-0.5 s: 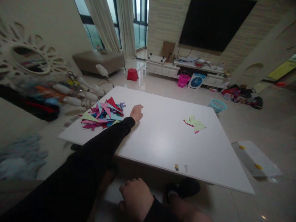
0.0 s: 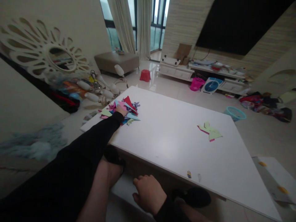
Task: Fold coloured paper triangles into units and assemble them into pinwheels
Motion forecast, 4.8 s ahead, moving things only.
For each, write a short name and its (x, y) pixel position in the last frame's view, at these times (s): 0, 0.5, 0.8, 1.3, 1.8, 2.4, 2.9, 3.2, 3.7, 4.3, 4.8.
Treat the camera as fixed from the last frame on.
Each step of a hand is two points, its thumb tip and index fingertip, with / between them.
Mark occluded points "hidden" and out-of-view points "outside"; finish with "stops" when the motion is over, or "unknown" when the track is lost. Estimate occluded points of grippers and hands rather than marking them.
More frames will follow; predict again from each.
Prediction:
pink folded paper triangle: (122, 104) (123, 97) (166, 106) (179, 128) (176, 126) (176, 126) (182, 127) (176, 126) (175, 123) stops
right hand: (135, 196)/(135, 189) (139, 191)/(140, 184) (175, 141)/(174, 141) (174, 135)/(177, 135) (173, 129)/(174, 132) (176, 130)/(178, 131) (175, 132)/(176, 135) (173, 133)/(174, 136) (171, 131)/(172, 133) (173, 133)/(177, 133) (172, 133)/(174, 136)

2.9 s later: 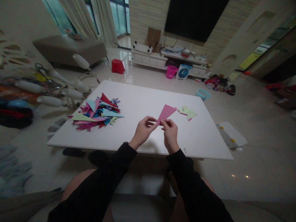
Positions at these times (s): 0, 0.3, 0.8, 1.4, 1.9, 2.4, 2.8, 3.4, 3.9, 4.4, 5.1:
pink folded paper triangle: (166, 114) (161, 114) (159, 112) (158, 113) (158, 113) (162, 115) (161, 116) (163, 116) (153, 107) stops
left hand: (159, 125)/(156, 122) (161, 128)/(159, 124) (161, 127)/(157, 121) (156, 121)/(155, 122) (156, 123)/(153, 122) (158, 124)/(157, 123) (153, 129)/(152, 123) (151, 118)/(147, 116) (145, 105)/(142, 104) unknown
right hand: (161, 120)/(162, 123) (159, 121)/(160, 124) (157, 120)/(159, 121) (159, 121)/(163, 120) (159, 121)/(161, 124) (159, 121)/(164, 122) (161, 119)/(163, 122) (167, 119)/(166, 121) (167, 121)/(168, 121) (155, 123)/(155, 125) (150, 125)/(149, 127)

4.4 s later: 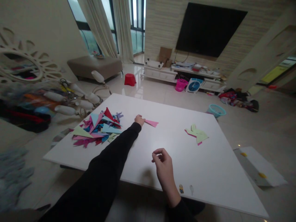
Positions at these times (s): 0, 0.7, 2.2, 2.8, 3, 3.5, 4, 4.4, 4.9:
light blue folded paper triangle: (110, 129) (110, 129) (154, 153) (150, 159) (149, 160) (151, 162) (151, 163) (152, 163) (152, 161)
right hand: (153, 153)/(154, 155) (146, 155)/(146, 157) (156, 147)/(156, 149) (149, 154)/(153, 152) (148, 156)/(151, 155) (149, 154)/(153, 151) (154, 152)/(155, 150) stops

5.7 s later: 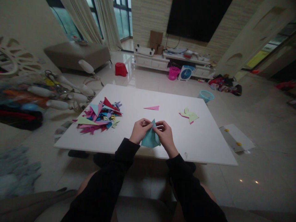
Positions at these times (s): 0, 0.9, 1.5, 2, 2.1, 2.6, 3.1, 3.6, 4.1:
light blue folded paper triangle: (151, 136) (149, 137) (147, 138) (147, 142) (143, 139) (129, 127) (139, 133) (139, 127) (144, 112)
left hand: (155, 124)/(151, 125) (155, 124)/(150, 125) (154, 125)/(152, 126) (149, 126)/(146, 127) (144, 123)/(142, 126) (122, 115)/(123, 119) (134, 124)/(135, 126) (134, 123)/(133, 128) (130, 126)/(131, 130)
right hand: (153, 127)/(155, 125) (153, 127)/(155, 126) (152, 128)/(154, 127) (143, 132)/(147, 129) (141, 134)/(144, 132) (144, 126)/(147, 129) (139, 132)/(139, 132) (138, 130)/(139, 126) (145, 115)/(143, 115)

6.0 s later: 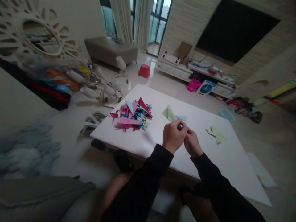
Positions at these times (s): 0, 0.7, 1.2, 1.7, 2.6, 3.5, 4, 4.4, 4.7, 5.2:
light green folded paper triangle: (170, 115) (200, 129) (212, 139) (216, 138) (216, 141) (216, 141) (222, 142) (219, 140) (218, 140) (217, 143)
left hand: (184, 124)/(186, 129) (204, 136)/(200, 138) (202, 144)/(206, 144) (214, 147)/(206, 141) (215, 148)/(206, 141) (211, 143)/(202, 137) (215, 149)/(205, 141) (208, 142)/(201, 138) (205, 142)/(199, 138) (203, 142)/(203, 140)
right hand: (178, 128)/(177, 129) (205, 144)/(203, 144) (208, 144)/(206, 144) (210, 143)/(208, 144) (211, 144)/(210, 146) (211, 145)/(211, 148) (211, 143)/(209, 146) (210, 144)/(211, 146) (210, 144)/(211, 146) (209, 145)/(207, 141)

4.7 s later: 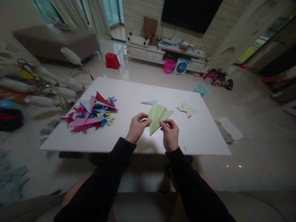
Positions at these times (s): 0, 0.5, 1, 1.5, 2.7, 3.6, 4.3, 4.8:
light green folded paper triangle: (158, 116) (158, 120) (155, 125) (156, 128) (165, 138) hidden (153, 100) (153, 100)
left hand: (154, 121)/(150, 119) (154, 122)/(155, 120) (151, 119)/(150, 123) (154, 121)/(152, 125) (153, 126)/(156, 125) unknown
right hand: (161, 122)/(164, 123) (161, 123)/(161, 119) (159, 122)/(160, 124) (158, 122)/(160, 125) (159, 128)/(158, 127) (149, 148)/(146, 146) (144, 152)/(142, 150) (144, 149)/(141, 147)

